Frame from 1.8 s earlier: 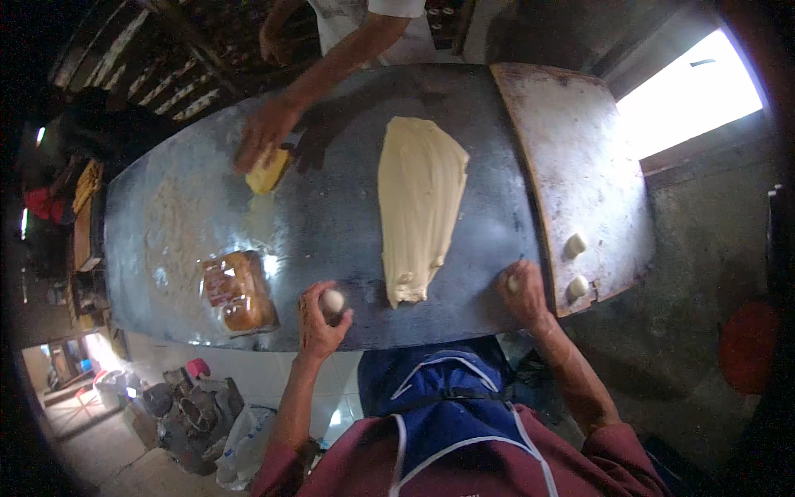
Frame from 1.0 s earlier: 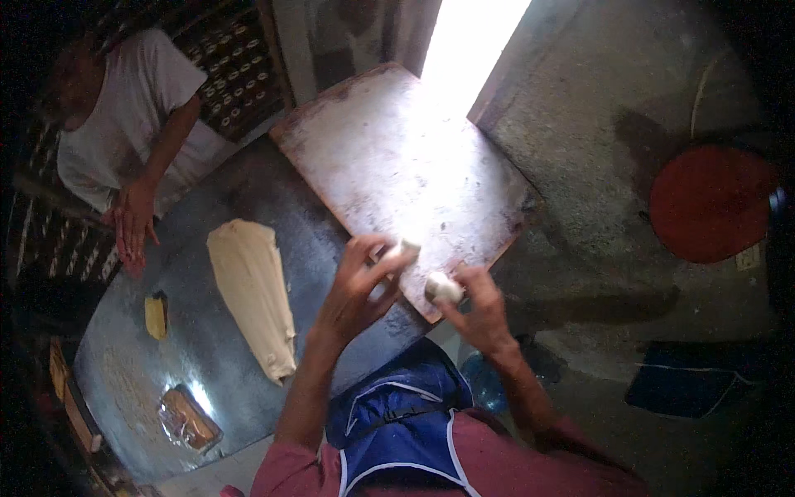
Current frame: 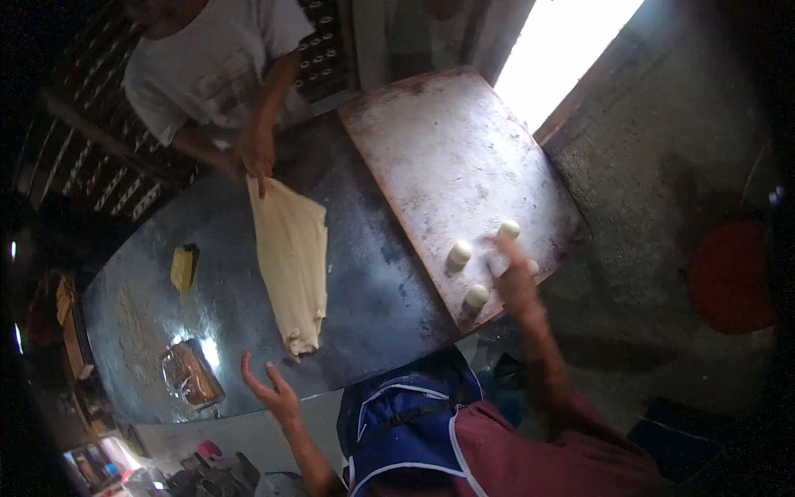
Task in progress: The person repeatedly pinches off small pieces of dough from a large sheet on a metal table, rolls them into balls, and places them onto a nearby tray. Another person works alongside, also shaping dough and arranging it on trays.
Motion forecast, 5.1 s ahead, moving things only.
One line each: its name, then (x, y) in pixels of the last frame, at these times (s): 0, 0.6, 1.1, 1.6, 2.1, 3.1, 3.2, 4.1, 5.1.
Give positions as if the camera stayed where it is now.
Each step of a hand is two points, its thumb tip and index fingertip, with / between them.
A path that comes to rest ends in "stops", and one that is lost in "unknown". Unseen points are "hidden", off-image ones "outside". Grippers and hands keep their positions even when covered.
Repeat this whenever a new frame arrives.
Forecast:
dough ball: hidden hidden hidden (281, 390) (272, 353) (280, 355) (282, 364) (283, 358) (256, 367)
dough ball: hidden hidden hidden hidden (309, 423) (349, 336) (381, 345) (368, 332) (389, 315)
left hand: (270, 362)/(249, 352) (308, 332)/(305, 315) (299, 340)/(327, 350) (320, 325)/(331, 325) (328, 406)/(326, 407) (297, 334)/(283, 337) (304, 361)/(290, 362) (289, 343)/(280, 342) (381, 384)/(382, 383)
right hand: (487, 262)/(485, 243) (329, 349)/(328, 350) (324, 363)/(338, 365) (307, 398)/(298, 371) (263, 346)/(282, 344) (345, 338)/(354, 320) (376, 350)/(385, 331) (367, 330)/(371, 321) (399, 304)/(400, 290)

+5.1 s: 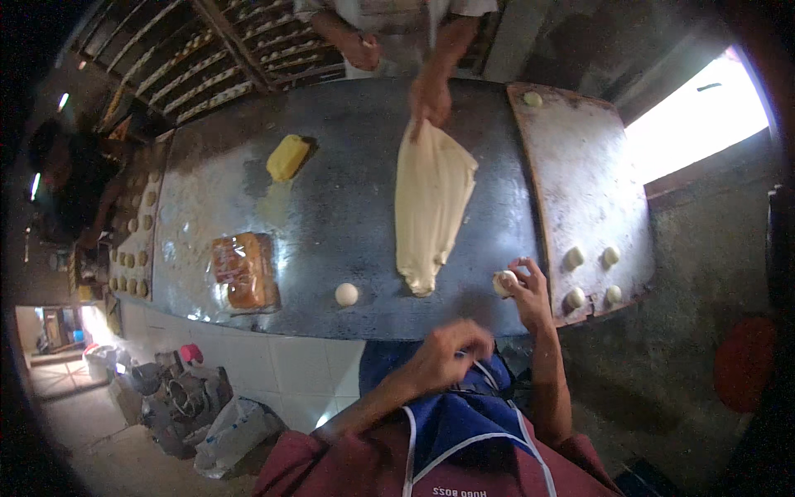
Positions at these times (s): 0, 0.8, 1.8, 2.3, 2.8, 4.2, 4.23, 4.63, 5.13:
dough ball: (611, 255) (611, 255) (611, 255) (611, 255) (611, 255) (515, 277) (500, 275) (459, 289) (507, 296)
dough ball: (347, 294) (361, 309) (351, 298) (361, 287) (333, 302) (632, 256) stops
dough ball: (504, 283) (490, 292) (483, 313) (466, 283) (498, 290) (636, 283) stops
left hand: (482, 347)/(486, 346) (366, 307)/(363, 297) (358, 289)/(348, 288) (366, 281)/(357, 280) (335, 316)/(340, 300) (507, 309)/(510, 305) (495, 314)/(497, 310) (417, 245)/(416, 232) (399, 231)/(389, 212)
right hand: (506, 277)/(509, 265) (374, 321)/(372, 298) (466, 311)/(482, 295) (451, 280)/(467, 276) (482, 294)/(495, 286) (510, 280)/(506, 264) (503, 282)/(504, 266) (448, 294)/(470, 273) (485, 290)/(497, 278)

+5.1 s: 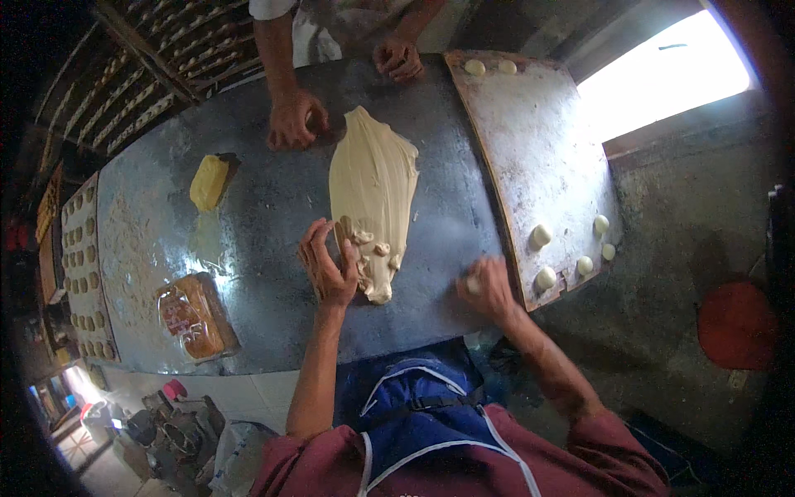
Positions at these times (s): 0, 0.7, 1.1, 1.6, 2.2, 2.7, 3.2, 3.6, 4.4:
dough ball: (473, 285) (448, 288) (487, 294) (574, 230) stops
left hand: (345, 242)/(330, 223) (323, 236)/(308, 226) (301, 243)/(291, 232) (386, 292)/(377, 269) (254, 195)/(240, 185) (281, 345)/(301, 296) (227, 315)/(246, 245) (238, 287)/(282, 223) (270, 287)/(325, 232)
right hand: (449, 282)/(460, 267) (449, 285)/(454, 282) (490, 298)/(496, 277) (504, 264)/(510, 231) (375, 263)/(385, 211) (292, 291)/(283, 240) (368, 314)/(300, 258) (292, 344)/(294, 245) (364, 318)/(374, 263)

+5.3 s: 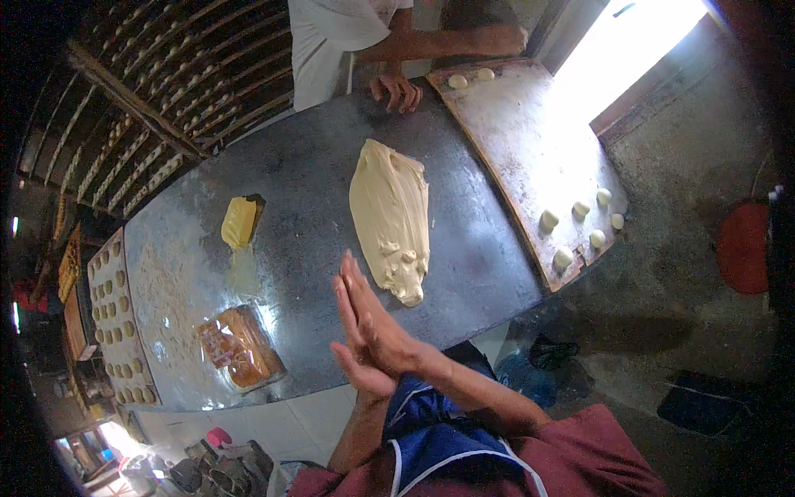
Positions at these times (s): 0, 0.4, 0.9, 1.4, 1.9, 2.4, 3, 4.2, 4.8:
dough ball: hidden hidden hidden hidden (360, 307) (365, 335) (367, 329) (379, 343) (363, 344)
dough ball: hidden hidden hidden hidden hidden (469, 277) (481, 305) (457, 315) (470, 317)
left hand: (324, 327)/(339, 276) (369, 294)/(380, 296) (404, 313)/(431, 335) (419, 262)/(426, 269) (444, 334)/(435, 339) (349, 303)/(333, 288) (376, 322)/(363, 322) (383, 341)/(373, 332) (370, 331)/(358, 324)
right hand: (347, 330)/(345, 268) (420, 295)/(412, 263) (409, 289)/(394, 309) (472, 371)/(472, 365) (358, 309)/(367, 313) (450, 280)/(453, 251) (463, 297)/(470, 280) (457, 303)/(452, 301) (475, 335)/(467, 324)

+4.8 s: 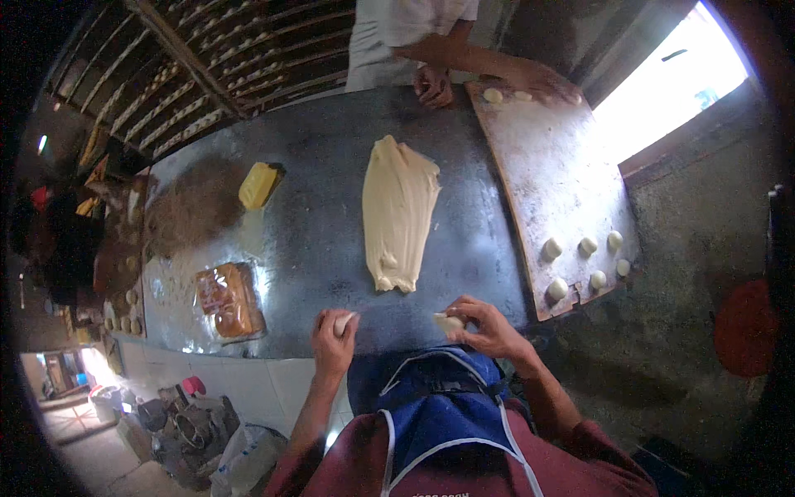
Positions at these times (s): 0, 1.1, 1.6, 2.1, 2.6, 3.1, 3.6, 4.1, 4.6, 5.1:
dough ball: (344, 324) (305, 313) (366, 294) (633, 205) (632, 233) stops
dough ball: (448, 323) (476, 295) (467, 305) (673, 249) (639, 260) stops
dough ball: hidden hidden hidden hidden hidden hidden hidden (356, 272) (315, 326) (351, 300)
dough ball: hidden hidden hidden hidden hidden hidden hidden hidden (461, 299) (445, 277)
left hand: (354, 314)/(344, 304) (322, 311)/(314, 307) (362, 314)/(378, 300) (624, 224)/(640, 199) (451, 318)/(447, 294) (398, 267)/(414, 266) (403, 251)/(424, 260) (410, 293)/(409, 284) (342, 314)/(326, 300) (352, 298)/(340, 295)
right hand: (449, 341)/(445, 329) (461, 295)/(468, 289) (466, 319)/(468, 308) (667, 250)/(684, 252) (479, 295)/(487, 263) (418, 294)/(416, 275) (418, 295)/(423, 302) (356, 282)/(350, 274) (444, 311)/(441, 287) (435, 285)/(449, 273)

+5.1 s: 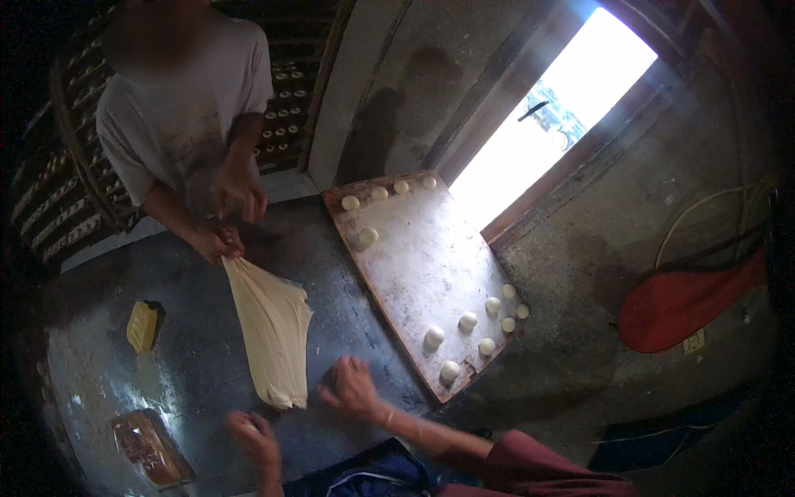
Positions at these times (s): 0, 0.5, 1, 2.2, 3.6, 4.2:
dough ball: (492, 304) (492, 304) (492, 304) (492, 304) (492, 304) (421, 368)
dough ball: (256, 429) (262, 460) (271, 450) (268, 456) (397, 269) (392, 269)
dough ball: (335, 388) (364, 417) (314, 430) (348, 413) (417, 311) (413, 313)
left hand: (256, 427)/(244, 427) (262, 447)/(257, 447) (271, 443)/(258, 432) (256, 437)/(249, 438) (379, 291)/(376, 257) (406, 386)/(394, 364)
right hand: (329, 397)/(339, 384) (355, 421)/(350, 401) (316, 427)/(308, 422) (337, 412)/(340, 401) (414, 327)/(446, 292) (417, 364)/(409, 352)

